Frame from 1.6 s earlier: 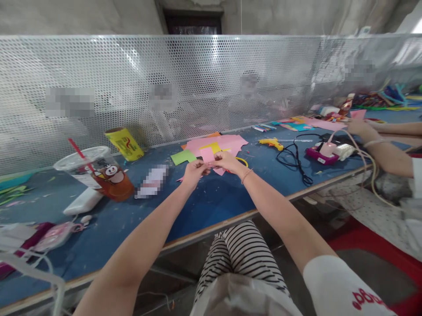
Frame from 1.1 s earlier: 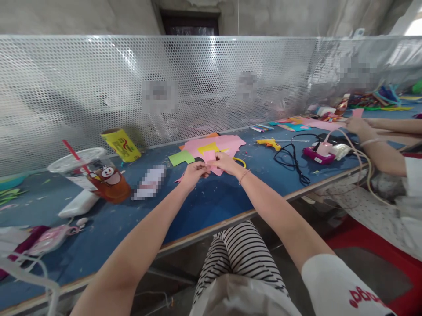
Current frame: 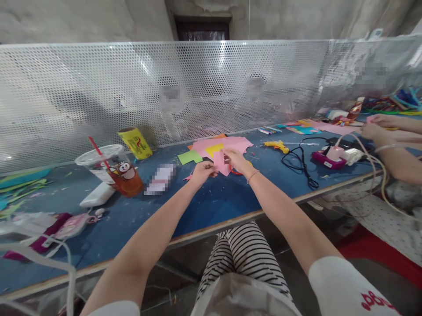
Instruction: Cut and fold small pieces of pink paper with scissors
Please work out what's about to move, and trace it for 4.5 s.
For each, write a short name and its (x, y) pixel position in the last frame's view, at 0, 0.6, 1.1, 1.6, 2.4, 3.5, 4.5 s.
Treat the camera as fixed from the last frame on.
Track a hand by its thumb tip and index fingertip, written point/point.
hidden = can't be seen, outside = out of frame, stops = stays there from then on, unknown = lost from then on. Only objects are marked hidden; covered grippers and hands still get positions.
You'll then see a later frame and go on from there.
left hand: (220, 167)/(216, 169) (221, 168)/(217, 169) (217, 168)/(215, 171) (214, 163)/(211, 160) stops
right hand: (223, 151)/(222, 154) (219, 157)/(217, 156) (214, 160)/(216, 162) (217, 161)/(219, 160) (216, 161)/(217, 161) (214, 166)/(222, 165) (216, 162)/(221, 163)

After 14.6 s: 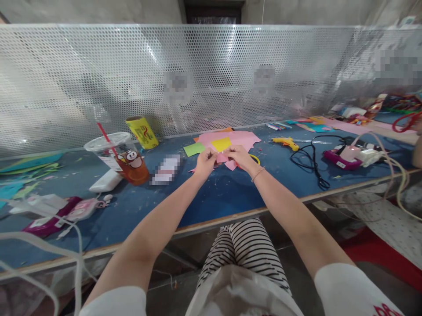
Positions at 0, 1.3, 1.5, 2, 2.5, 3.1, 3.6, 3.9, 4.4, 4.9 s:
right hand: (224, 153)/(226, 157) (221, 157)/(219, 152) (219, 164)/(216, 159) (222, 153)/(221, 158) (221, 156)/(229, 157) (222, 154)/(230, 156) (226, 153)/(225, 148) (229, 152)/(226, 149) (228, 150)/(224, 147) (226, 156)/(216, 156)

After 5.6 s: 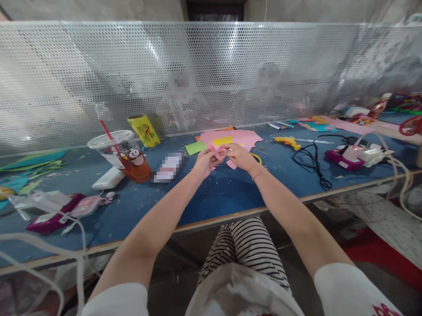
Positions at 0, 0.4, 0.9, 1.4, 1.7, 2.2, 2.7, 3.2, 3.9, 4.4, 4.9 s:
left hand: (219, 152)/(218, 150) (216, 148)/(214, 150) (217, 148)/(215, 146) (215, 147)/(212, 147) (215, 148)/(213, 146) (213, 148)/(211, 146) (211, 147)/(209, 143) (210, 146)/(209, 144) (209, 145)/(208, 144) stops
right hand: (227, 155)/(218, 156) (225, 157)/(217, 156) (228, 145)/(228, 143) (228, 148)/(228, 142) (228, 147)/(229, 144) (228, 147)/(228, 145) (226, 149)/(227, 147) (227, 149)/(227, 147) (226, 149)/(226, 146) (227, 148)/(228, 145) (228, 145)/(228, 143)

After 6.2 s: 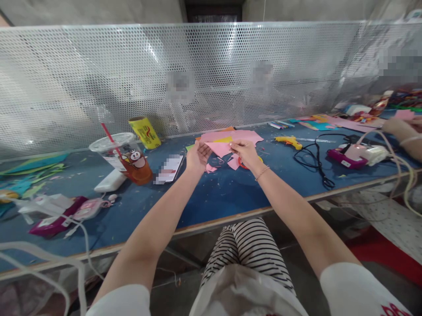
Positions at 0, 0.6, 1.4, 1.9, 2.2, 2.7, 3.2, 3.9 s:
small pink paper piece: (220, 148) (219, 152) (224, 161) (224, 159) (224, 158) (225, 161) (223, 158) (222, 154)
left hand: (199, 140)/(205, 143) (214, 146)/(210, 146) (223, 153)/(223, 153) (219, 150)/(218, 148) (219, 152)/(217, 151) (226, 160)/(224, 160) (220, 157)/(221, 157) (217, 154)/(216, 155)
right hand: (231, 145)/(230, 145) (227, 148)/(225, 146) (224, 156)/(223, 157) (228, 148)/(224, 154) (227, 152)/(227, 156) (226, 158)/(224, 159) (226, 154)/(224, 154) (231, 149)/(229, 145)

